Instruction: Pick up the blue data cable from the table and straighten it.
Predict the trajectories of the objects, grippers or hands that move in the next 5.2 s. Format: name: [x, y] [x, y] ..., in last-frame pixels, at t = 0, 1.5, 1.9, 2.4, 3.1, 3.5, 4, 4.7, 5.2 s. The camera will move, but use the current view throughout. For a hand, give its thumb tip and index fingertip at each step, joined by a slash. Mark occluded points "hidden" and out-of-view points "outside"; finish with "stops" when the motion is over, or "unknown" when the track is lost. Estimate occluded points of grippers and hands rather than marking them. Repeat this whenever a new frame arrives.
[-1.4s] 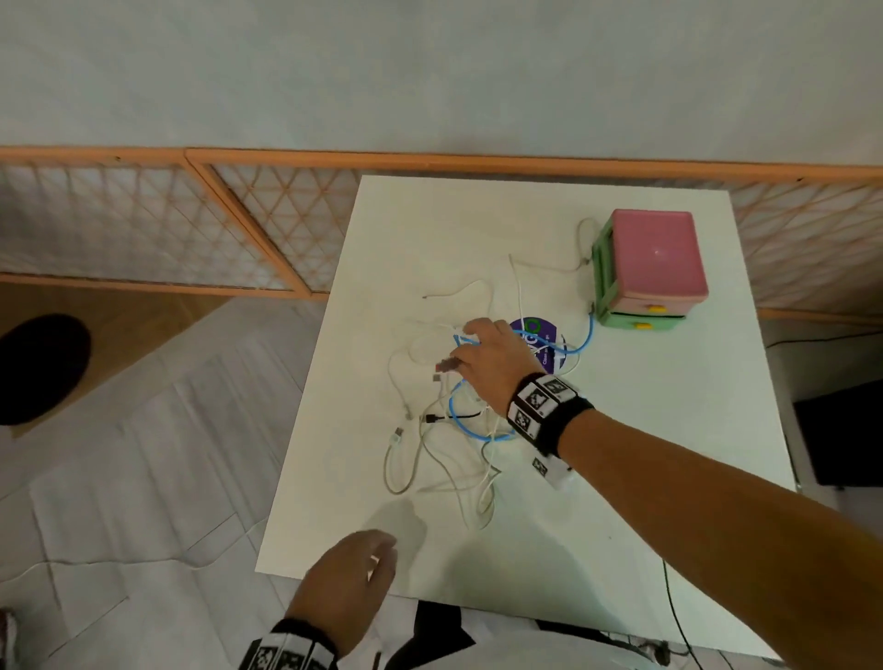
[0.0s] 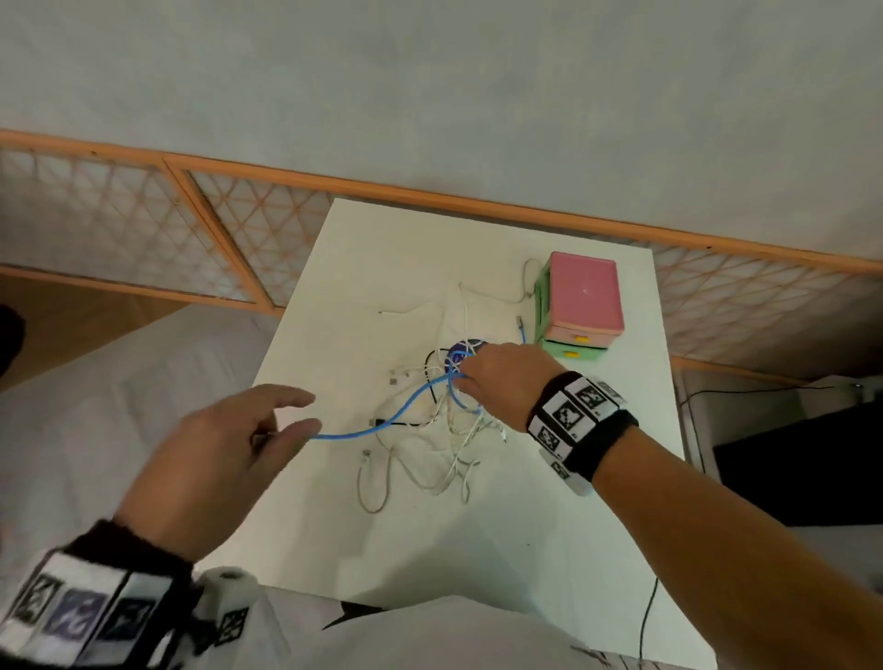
blue data cable: [417, 395] [428, 383] [428, 482] [443, 393] [456, 439] [492, 442] [483, 389] [588, 429] [566, 421]
left hand: [323, 425]/[325, 408] [368, 459]/[342, 468] [473, 409]/[438, 422] [416, 381]/[384, 395] [505, 362]/[463, 378] [545, 376]/[494, 398] [447, 354]/[418, 374] [503, 408]/[463, 418] [489, 417]/[470, 414]
right hand: [459, 375]/[475, 381] [490, 356]/[494, 360] [490, 397]/[489, 391] [510, 402]/[517, 411] [551, 354]/[539, 338] [610, 356]/[605, 357] [651, 456]/[649, 464] [790, 473]/[760, 484] [745, 487]/[755, 484]

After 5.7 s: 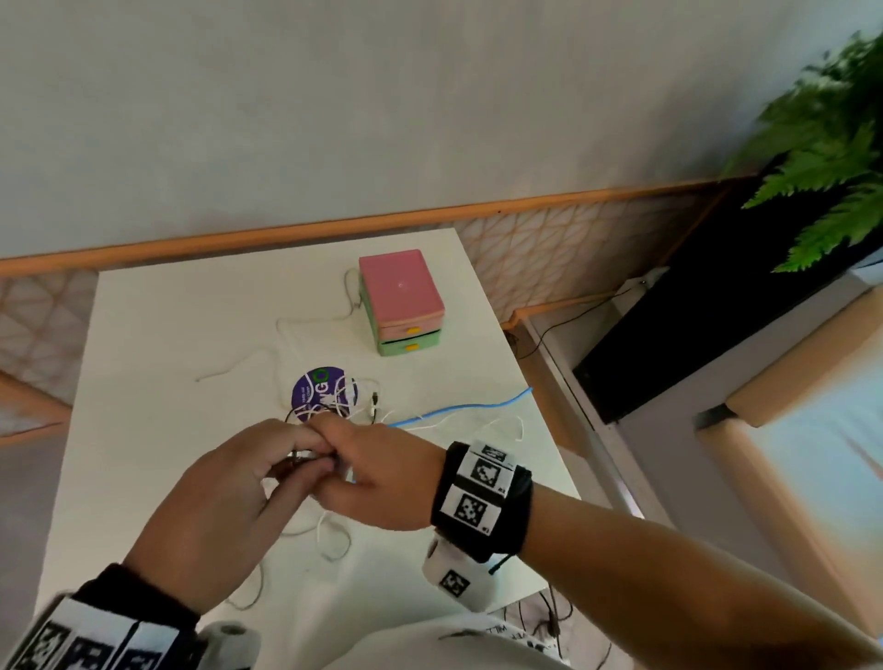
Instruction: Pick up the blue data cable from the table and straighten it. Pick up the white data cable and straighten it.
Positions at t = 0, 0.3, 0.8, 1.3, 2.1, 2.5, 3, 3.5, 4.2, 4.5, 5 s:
blue data cable: [421, 416] [360, 447] [414, 489] [382, 523] [376, 517] [407, 541] [423, 512] [406, 541] [404, 514] [409, 502] [421, 503]
white data cable: [331, 469] [331, 469] [331, 469] [331, 469] [323, 451] [339, 463] [384, 406] [323, 455] [327, 458] [370, 415] [374, 448]
left hand: [335, 462]/[342, 462] [283, 451]/[288, 451] [259, 456]/[264, 453] [249, 529]/[247, 523] [256, 522]/[239, 533] [348, 470]/[321, 490] [285, 460]/[252, 496] [317, 490]/[277, 513] [321, 458]/[286, 482] [277, 467]/[245, 501] [319, 467]/[279, 493]
right hand: [323, 483]/[313, 456] [378, 452]/[384, 478] [486, 472]/[505, 498] [380, 393]/[376, 372] [342, 385]/[343, 400] [328, 402]/[311, 407] [477, 285]/[474, 275] [348, 424]/[358, 439] [332, 430]/[349, 459] [439, 376]/[446, 404] [419, 402]/[412, 365]

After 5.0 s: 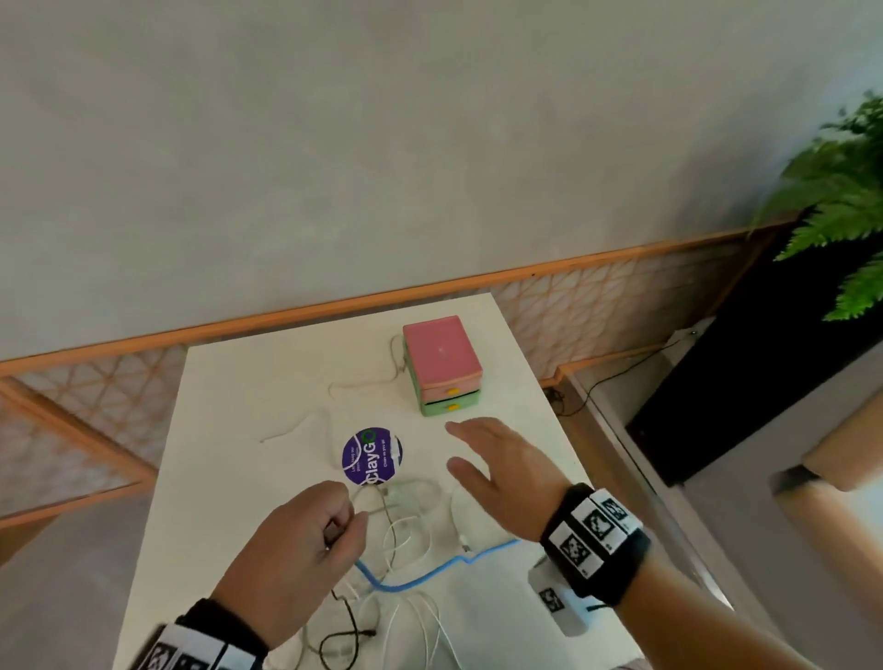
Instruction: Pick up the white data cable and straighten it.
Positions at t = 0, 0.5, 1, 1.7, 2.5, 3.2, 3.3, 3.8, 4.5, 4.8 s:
blue data cable: [458, 560] [442, 525] [406, 557] [576, 534] [411, 532] [354, 575] [352, 578] [379, 546] [442, 536] [435, 544]
white data cable: [414, 504] [385, 468] [360, 518] [468, 517] [393, 571] [284, 594] [284, 594] [302, 575] [401, 546] [411, 518]
white data cable: [322, 635] [322, 635] [322, 635] [322, 635] [322, 635] [322, 635] [322, 635] [323, 470] [320, 387] [331, 364]
left hand: [365, 522]/[330, 544] [351, 475]/[343, 498] [373, 437]/[391, 447] [361, 440]/[379, 487] [281, 431]/[320, 448] [258, 522]/[284, 538] [253, 530]/[280, 546] [300, 494]/[307, 517] [369, 430]/[382, 449] [386, 441]/[360, 433]
right hand: [455, 460]/[449, 425] [425, 459]/[416, 486] [397, 519]/[382, 536] [375, 536]/[374, 553] [445, 550]/[421, 530] [381, 481]/[372, 462] [379, 494]/[378, 477] [392, 459]/[403, 469] [435, 409]/[428, 414] [411, 401]/[403, 422]

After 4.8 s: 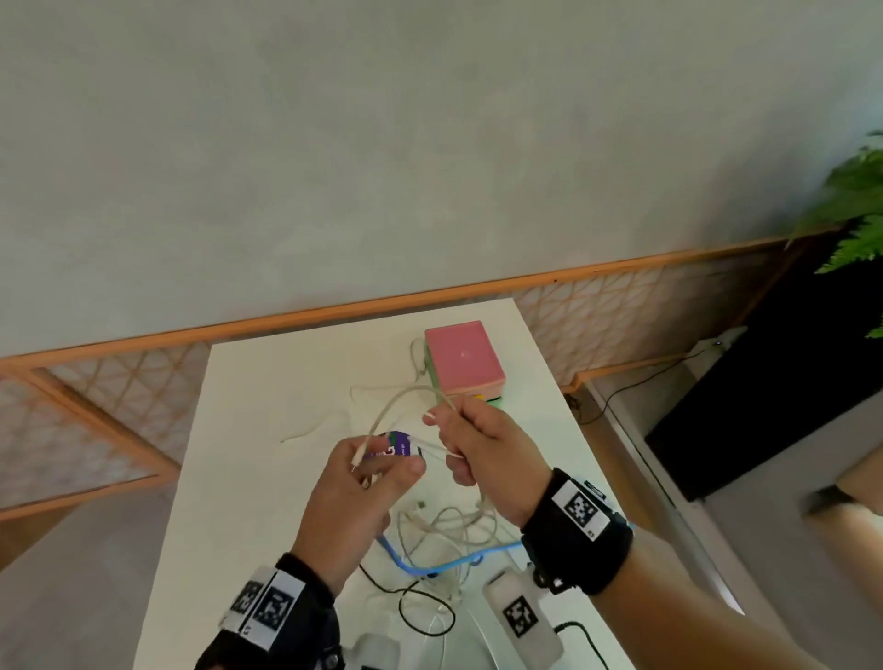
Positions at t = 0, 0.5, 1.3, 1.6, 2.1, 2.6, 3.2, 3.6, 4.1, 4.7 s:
blue data cable: [466, 560] [478, 559] [450, 548] [466, 561] [494, 556] [496, 556] [476, 553] [508, 556] [484, 566] [434, 546]
white data cable: [455, 539] [441, 550] [478, 528] [480, 529] [508, 550] [489, 533] [512, 544] hidden hidden hidden
white data cable: [411, 391] [455, 427] [457, 451] [494, 456] [476, 478] [477, 465] [471, 471] [538, 512] [466, 578] [417, 639]
left hand: [418, 451]/[389, 442] [425, 462]/[442, 479] [347, 434]/[359, 469] [315, 457]/[326, 488] [501, 513]/[485, 469] [470, 475]/[462, 501] [416, 427]/[402, 479] [467, 469]/[456, 435] [439, 455]/[439, 473] [422, 442]/[427, 452]
right hand: [442, 410]/[433, 432] [418, 441]/[412, 459] [530, 391]/[518, 388] [595, 371]/[581, 355] [517, 397]/[521, 395] [477, 397]/[459, 407] [476, 461]/[460, 461] [477, 477]/[444, 451] [443, 489]/[430, 498] [417, 488]/[402, 514]

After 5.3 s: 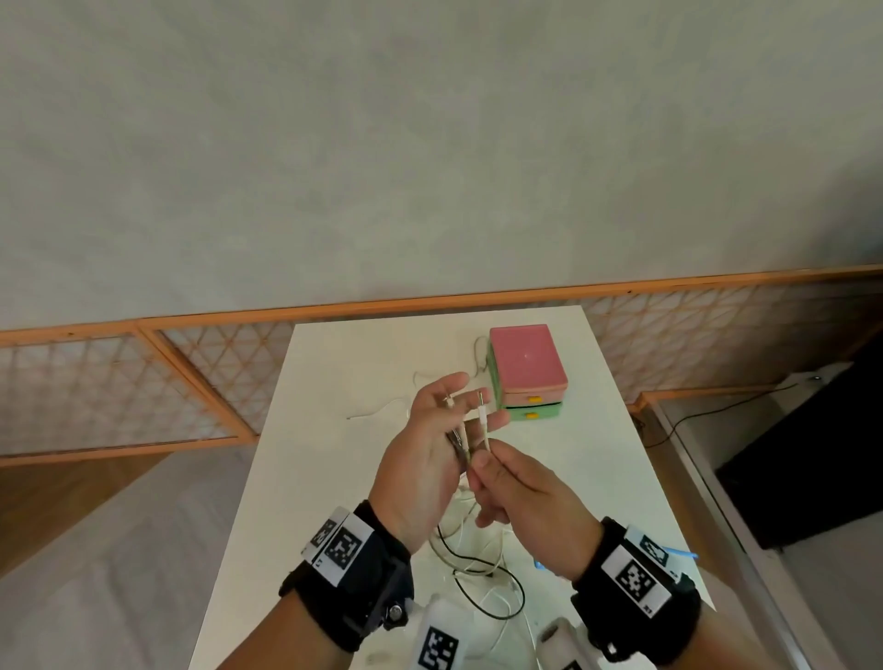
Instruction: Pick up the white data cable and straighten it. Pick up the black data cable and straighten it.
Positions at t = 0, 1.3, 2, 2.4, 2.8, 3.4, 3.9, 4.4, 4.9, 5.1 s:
blue data cable: [539, 565] [494, 549] [380, 330] [281, 190] [330, 269] [426, 442] [385, 391] [330, 365] [412, 402] [465, 413]
white data cable: hidden [434, 542] [381, 342] [298, 204] [347, 267] [420, 438] [379, 391] [324, 365] [406, 402] [457, 413]
white data cable: [476, 470] [473, 427] [400, 354] [337, 189] [379, 338] [415, 415] [394, 338] [335, 293] [438, 363] [495, 384]
black data cable: [483, 580] [483, 580] [481, 485] [487, 351] [505, 410] [484, 530] [478, 526] [485, 580] [486, 591] [486, 591]
left hand: [469, 408]/[475, 378] [502, 465]/[485, 419] [356, 346]/[345, 364] [301, 348]/[304, 357] [348, 377]/[350, 390] [459, 450]/[450, 437] [399, 358]/[395, 385] [344, 327]/[347, 351] [435, 396]/[426, 419] [484, 419]/[482, 426]
right hand: [478, 454]/[475, 489] [484, 462]/[487, 465] [480, 420]/[485, 437] [480, 288]/[479, 311] [492, 348]/[495, 369] [441, 486]/[454, 494] [458, 506]/[487, 507] [501, 574]/[518, 571] [463, 488]/[470, 419] [454, 504]/[457, 447]

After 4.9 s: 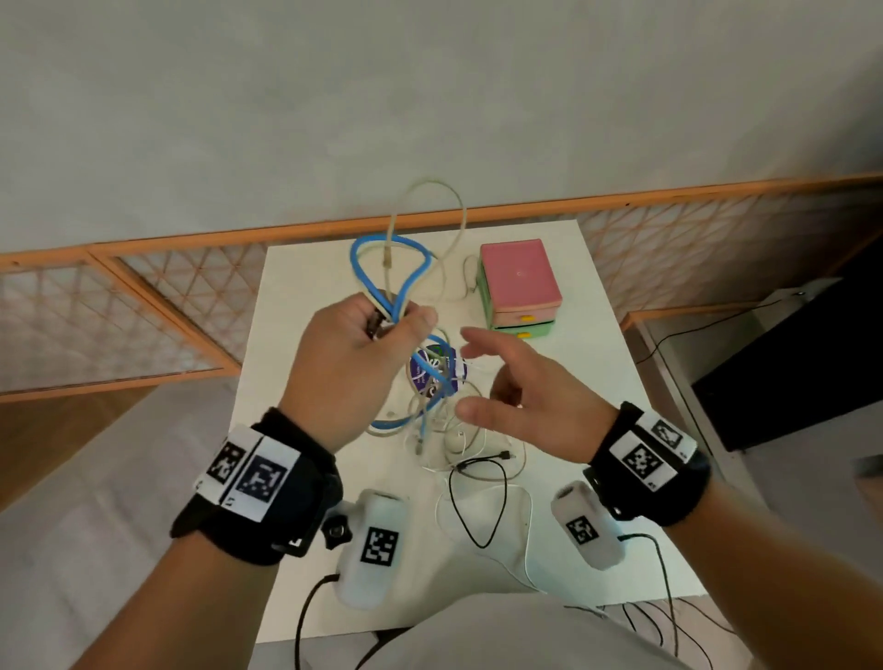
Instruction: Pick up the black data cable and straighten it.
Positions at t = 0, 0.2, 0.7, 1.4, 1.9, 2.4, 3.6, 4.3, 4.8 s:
blue data cable: [400, 315] [460, 327] [647, 251] [528, 391] [430, 408] [427, 453] [465, 465] [452, 416] [665, 430]
white data cable: [393, 315] [451, 327] [614, 294] [524, 397] [422, 414] [415, 457] [466, 474] [447, 423] hidden
white data cable: [428, 269] [493, 293] [631, 394] [496, 408] [427, 422] [430, 466] [490, 478] [506, 464] [466, 493]
black data cable: [479, 497] [479, 497] [479, 497] [479, 497] [479, 497] [479, 497] [416, 433] [476, 453] [471, 434]
left hand: [426, 308]/[417, 334] [482, 331]/[480, 339] [445, 282]/[451, 287] [368, 298]/[381, 329] [409, 304]/[418, 350] [377, 385]/[384, 368] [406, 399]/[404, 393] [438, 312]/[446, 314] [434, 274]/[440, 278]
right hand: [459, 406]/[463, 335] [449, 422]/[450, 364] [684, 298]/[668, 305] [692, 417]/[689, 404] [442, 412]/[426, 414] [436, 404]/[424, 432] [451, 379]/[434, 368] [440, 334]/[435, 368] [423, 339]/[413, 368]

